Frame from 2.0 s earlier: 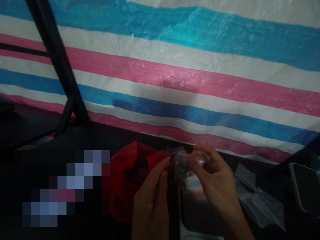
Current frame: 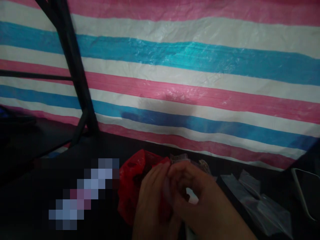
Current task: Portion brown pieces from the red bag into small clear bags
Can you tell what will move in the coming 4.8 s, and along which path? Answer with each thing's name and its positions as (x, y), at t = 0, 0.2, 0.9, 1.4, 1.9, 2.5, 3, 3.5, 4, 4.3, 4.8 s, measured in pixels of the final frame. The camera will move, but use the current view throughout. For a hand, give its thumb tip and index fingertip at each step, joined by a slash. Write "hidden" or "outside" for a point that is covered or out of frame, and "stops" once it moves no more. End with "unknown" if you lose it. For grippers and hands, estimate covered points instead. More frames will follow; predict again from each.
small clear zip bag: (168, 191) (160, 179) (133, 176) (136, 176) (135, 174) (129, 173) (130, 172) (150, 180) (148, 184) (143, 185) (132, 177)
red plastic bag: (140, 183) (140, 183) (145, 190) (146, 190) (152, 194) (155, 192) (150, 192) (145, 193) stops
small clear plastic scoop cup: hidden hidden hidden hidden hidden hidden (151, 179) (159, 173) (154, 176) (148, 175) (155, 178)
left hand: (179, 193)/(167, 166) (164, 182)/(154, 161) (134, 170)/(138, 164) (135, 174)/(138, 173) (140, 166)/(142, 164) (136, 162)/(139, 162) (137, 162)/(137, 161) (145, 177)/(151, 167) (150, 186)/(156, 172) (149, 181)/(153, 167) (141, 172)/(142, 170)
right hand: (175, 195)/(168, 182) (168, 182)/(165, 174) (153, 180)/(145, 175) (150, 186)/(139, 177) (173, 188)/(160, 172) (161, 190)/(151, 174) (154, 185)/(152, 170) (159, 182)/(151, 159) (163, 180)/(146, 163) (158, 175)/(138, 164) (167, 183)/(150, 169)

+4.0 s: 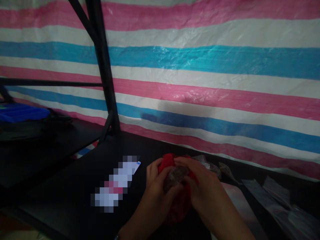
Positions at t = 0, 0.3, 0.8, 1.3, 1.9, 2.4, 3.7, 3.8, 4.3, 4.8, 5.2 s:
small clear zip bag: (171, 181) (168, 181) (157, 173) (160, 176) (158, 173) (160, 169) (177, 174) (171, 169) (169, 199) (151, 206) (149, 202)
red plastic bag: (176, 188) (176, 188) (176, 188) (175, 192) (175, 195) (178, 190) (178, 190) (178, 190) (172, 185) (175, 189) (175, 192)
small clear plastic scoop cup: (179, 173) (176, 172) (178, 176) hidden hidden (186, 175) (184, 167) (187, 160) (178, 183) hidden hidden
left hand: (174, 183)/(178, 170) (174, 178)/(177, 165) (166, 169)/(165, 167) (172, 168)/(172, 176) (169, 164)/(168, 170) (165, 164)/(163, 159) (174, 177)/(174, 157) (169, 172)/(169, 155) (167, 185)/(162, 175) (166, 199)/(154, 183) (158, 203)/(152, 181)
right hand: (188, 178)/(171, 161) (185, 173)/(166, 161) (190, 181)/(173, 167) (191, 186)/(178, 172) (183, 195)/(167, 184) (184, 181)/(177, 166) (189, 168)/(179, 154) (190, 164)/(184, 150) (189, 197)/(170, 184) (191, 226)/(170, 213) (189, 203)/(172, 192)

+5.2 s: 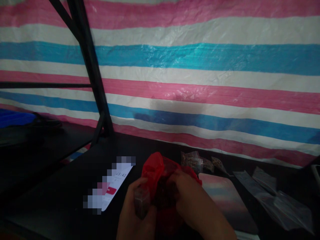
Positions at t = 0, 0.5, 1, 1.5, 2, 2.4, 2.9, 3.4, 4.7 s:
small clear zip bag: (142, 200) (130, 190) (143, 179) (161, 182) (159, 182) (132, 186) (132, 184) (131, 181) (148, 181)
red plastic bag: (166, 188) (160, 190) (163, 189) (163, 189) (163, 189) (163, 189) (155, 191) (159, 191) (164, 191)
small clear plastic scoop cup: hidden hidden (168, 176) (165, 175) (165, 171) (170, 176) hidden hidden (156, 171)
left hand: (151, 200)/(145, 180) (145, 183)/(135, 173) (153, 171)/(138, 159) (158, 179)/(160, 162) (163, 176)/(159, 161) (148, 174)/(137, 168) (143, 188)/(136, 170) (145, 180)/(137, 167) (155, 176)/(148, 160)
right hand: (182, 198)/(166, 189) (171, 202)/(154, 190) (174, 184)/(163, 173) (173, 181)/(153, 175) (173, 175)/(154, 165) (178, 180)/(164, 171) (173, 188)/(155, 180) (166, 197)/(149, 189) (163, 174)/(146, 167)

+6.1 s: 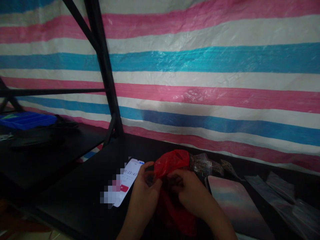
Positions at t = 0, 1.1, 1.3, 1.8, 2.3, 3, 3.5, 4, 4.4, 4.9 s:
small clear zip bag: (150, 177) (161, 181) (161, 179) (156, 178) (164, 171) (179, 177) (182, 177) (186, 191) (179, 192) (180, 190)
small clear plastic scoop cup: hidden (167, 175) (166, 175) (178, 177) hidden hidden hidden hidden hidden hidden
left hand: (162, 175)/(155, 163) (166, 179)/(160, 160) (165, 178)/(160, 159) (161, 172)/(157, 154) (165, 174)/(150, 156) (168, 169)/(171, 164) (181, 169)/(179, 163) (177, 180)/(172, 169) (170, 180)/(170, 173) (172, 179)/(171, 170)
right hand: (177, 191)/(161, 182) (173, 182)/(156, 175) (173, 181)/(159, 173) (181, 181)/(174, 169) (174, 169)/(168, 171) (187, 168)/(181, 172) (185, 169)/(180, 172) (187, 172)/(181, 177) (179, 176)/(174, 178) (180, 176)/(176, 175)

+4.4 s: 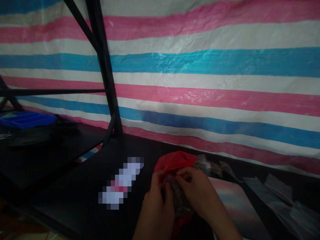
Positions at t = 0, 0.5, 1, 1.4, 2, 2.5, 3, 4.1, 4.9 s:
small clear zip bag: (178, 193) (178, 191) (179, 181) (179, 178) (176, 183) (176, 186) (181, 198) (178, 197) (183, 186)
left hand: (169, 181)/(169, 174) (170, 180)/(170, 171) (173, 172)/(175, 168) (174, 170)/(174, 167) (173, 166)/(176, 169) (174, 165)/(176, 169) (187, 194)/(188, 189) (178, 190)/(194, 194) (173, 177)/(179, 172)
right hand: (177, 177)/(172, 179) (178, 177)/(175, 176) (186, 170)/(183, 176) (188, 168)/(183, 170) (181, 169)/(177, 171) (179, 173)/(175, 172) (178, 177)/(175, 183) (176, 176)/(172, 183) (184, 175)/(184, 179)

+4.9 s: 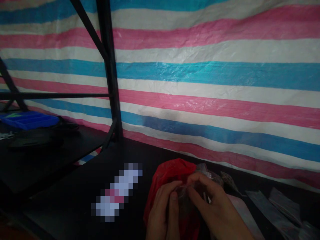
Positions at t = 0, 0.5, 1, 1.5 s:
small clear zip bag: (183, 199) (181, 194) (179, 192) (183, 195)
left hand: (172, 189)/(179, 183) (176, 184)/(178, 182) (178, 181)/(179, 181) (181, 184)/(181, 186)
right hand: (184, 187)/(184, 192) (183, 179)/(180, 181) (180, 183)/(178, 184) (182, 186)/(182, 190)

